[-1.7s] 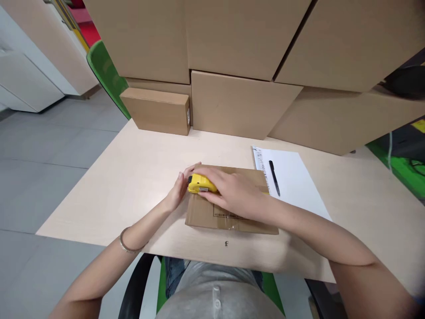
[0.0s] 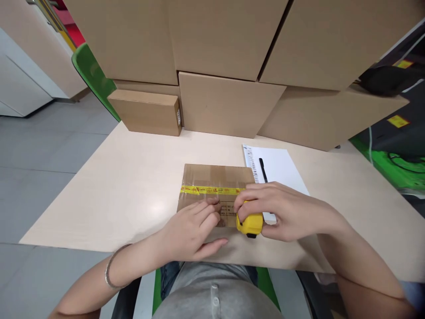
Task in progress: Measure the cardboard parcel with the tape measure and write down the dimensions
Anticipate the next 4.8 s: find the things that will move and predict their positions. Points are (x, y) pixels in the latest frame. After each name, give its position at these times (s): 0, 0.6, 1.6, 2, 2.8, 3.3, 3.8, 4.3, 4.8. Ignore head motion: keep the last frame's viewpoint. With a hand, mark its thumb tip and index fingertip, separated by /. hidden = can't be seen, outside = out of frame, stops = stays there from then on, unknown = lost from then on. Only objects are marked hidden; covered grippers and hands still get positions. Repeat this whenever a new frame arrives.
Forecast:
yellow tape measure: (250, 222) (238, 151) (272, 189) (327, 185) (284, 180) (295, 181) (215, 170) (217, 201) (218, 202)
cardboard parcel with yellow tape: (218, 195) (218, 195) (220, 194) (231, 194) (233, 193) (232, 193) (221, 199) (214, 201) (216, 201)
left hand: (228, 244)/(221, 227) (228, 252)/(244, 228) (188, 177)/(197, 168) (189, 212)/(184, 166) (194, 221)/(194, 183) (194, 221)/(192, 183) (187, 208)/(185, 168) (181, 175)/(186, 172) (182, 175)/(188, 174)
right hand: (261, 221)/(243, 227) (245, 154)/(231, 155) (269, 191)/(271, 191) (321, 193)/(312, 175) (286, 189)/(274, 175) (289, 190)/(279, 174) (210, 182)/(204, 162) (231, 185)/(233, 179) (261, 177)/(268, 187)

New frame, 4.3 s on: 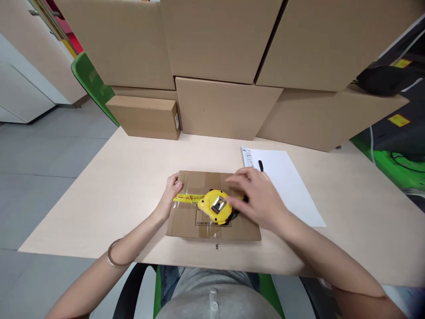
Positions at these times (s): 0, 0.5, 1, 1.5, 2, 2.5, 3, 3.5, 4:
black pen: (261, 167) (260, 169) (288, 185) (287, 184) stops
right hand: (229, 190)/(232, 184) (262, 180)/(269, 190) (256, 189)/(268, 193) stops

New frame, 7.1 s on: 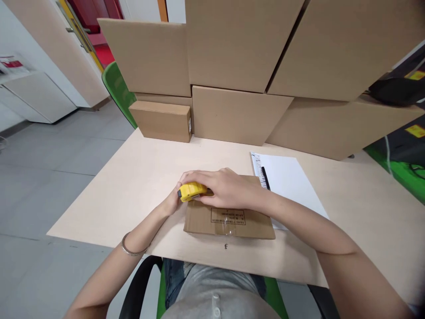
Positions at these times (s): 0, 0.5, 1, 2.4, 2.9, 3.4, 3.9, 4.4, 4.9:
yellow tape measure: (193, 191) (261, 231) (245, 176) (277, 189) (285, 173) (208, 172) (301, 179) (247, 175) (227, 162)
cardboard parcel with yellow tape: (228, 206) (228, 206) (228, 206) (228, 202) (231, 183) (235, 193) (235, 190) (235, 192) (227, 206)
left hand: (176, 180)/(202, 181) (239, 252)/(236, 234) (242, 266)/(257, 237) (198, 177)/(210, 177) (201, 206)/(194, 164) (198, 214)/(187, 169) (199, 213)/(199, 177) (200, 216)/(188, 168) (194, 191)/(195, 169)
right hand: (200, 196)/(181, 184) (272, 229)/(255, 230) (251, 174)/(238, 175) (275, 203)/(277, 199) (277, 183)/(283, 166) (201, 181)/(204, 173) (297, 187)/(296, 178) (242, 183)/(248, 177) (216, 170)/(229, 157)

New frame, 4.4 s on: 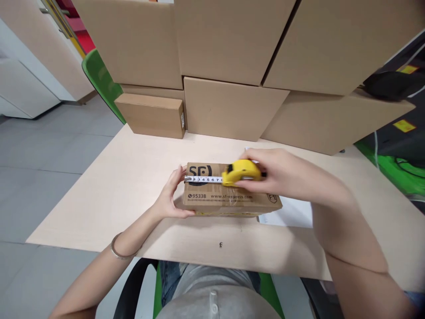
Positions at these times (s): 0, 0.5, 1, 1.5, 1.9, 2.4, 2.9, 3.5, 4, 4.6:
yellow tape measure: (242, 173) (220, 161) (218, 193) stops
cardboard parcel with yellow tape: (230, 191) (221, 205) (221, 201) stops
black pen: (259, 169) (259, 169) (259, 169) (261, 174) (299, 179) (287, 190) (287, 189) (281, 187) (285, 186) (285, 186)
left hand: (193, 216)/(180, 166) (187, 191)/(188, 167) (189, 180)/(192, 177) stops
right hand: (236, 183)/(242, 175) (208, 170)/(222, 155) (215, 184)/(222, 183) (261, 182)/(269, 191) (267, 184)/(275, 187) (268, 206)/(270, 203) stops

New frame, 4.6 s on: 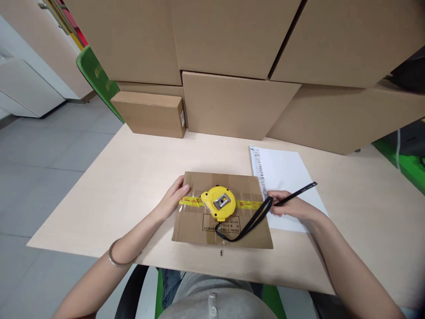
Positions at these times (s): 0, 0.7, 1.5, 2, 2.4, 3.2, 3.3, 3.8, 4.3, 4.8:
yellow tape measure: (220, 203) (220, 203) (220, 203) (220, 203) (220, 203) (220, 203) (220, 203) (208, 183) (196, 194) (289, 197)
black pen: (294, 194) (295, 195) (293, 194) (293, 192) (291, 192) (267, 190) stops
left hand: (189, 184)/(195, 178) (189, 184)/(195, 178) (188, 183)/(195, 178) (187, 183)/(195, 177) (188, 184)/(195, 178) (188, 186)/(193, 172) (187, 186)/(198, 182) (172, 176)/(197, 179) (183, 186)/(196, 182) (186, 191)/(198, 185)
right hand: (270, 211)/(276, 207) (270, 211)/(277, 207) (273, 211)/(276, 209) (272, 211)/(276, 208) (271, 210)/(277, 207) (259, 185)/(256, 182) (234, 200)/(234, 185) (202, 197)/(202, 170) (195, 205)/(186, 184) (287, 207)/(276, 188)

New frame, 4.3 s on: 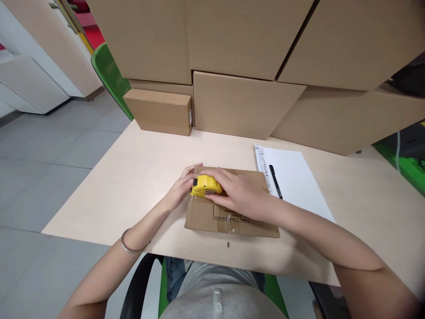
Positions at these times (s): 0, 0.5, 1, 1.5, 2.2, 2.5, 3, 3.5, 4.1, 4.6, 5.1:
yellow tape measure: (207, 185) (295, 190) (291, 189) (200, 184) (267, 225) (259, 204) (253, 157) (253, 156) (280, 205) (261, 186) (237, 163)
cardboard parcel with yellow tape: (231, 203) (231, 203) (231, 203) (231, 203) (231, 203) (231, 203) (231, 203) (231, 203) (231, 203) (231, 203) (245, 198)
left hand: (194, 179)/(205, 176) (196, 183)/(207, 178) (195, 183)/(206, 178) (182, 171)/(202, 168) (246, 255)/(242, 237) (250, 262)/(261, 233) (251, 263)/(261, 233) (251, 260)/(262, 232) (196, 188)/(196, 175) (194, 177)/(201, 157) (204, 222)/(192, 168)
right hand: (206, 196)/(197, 176) (293, 199)/(282, 183) (287, 197)/(277, 183) (206, 190)/(189, 179) (284, 226)/(264, 234) (277, 202)/(256, 214) (266, 159)/(249, 161) (265, 159)/(245, 157) (284, 211)/(271, 200) unknown

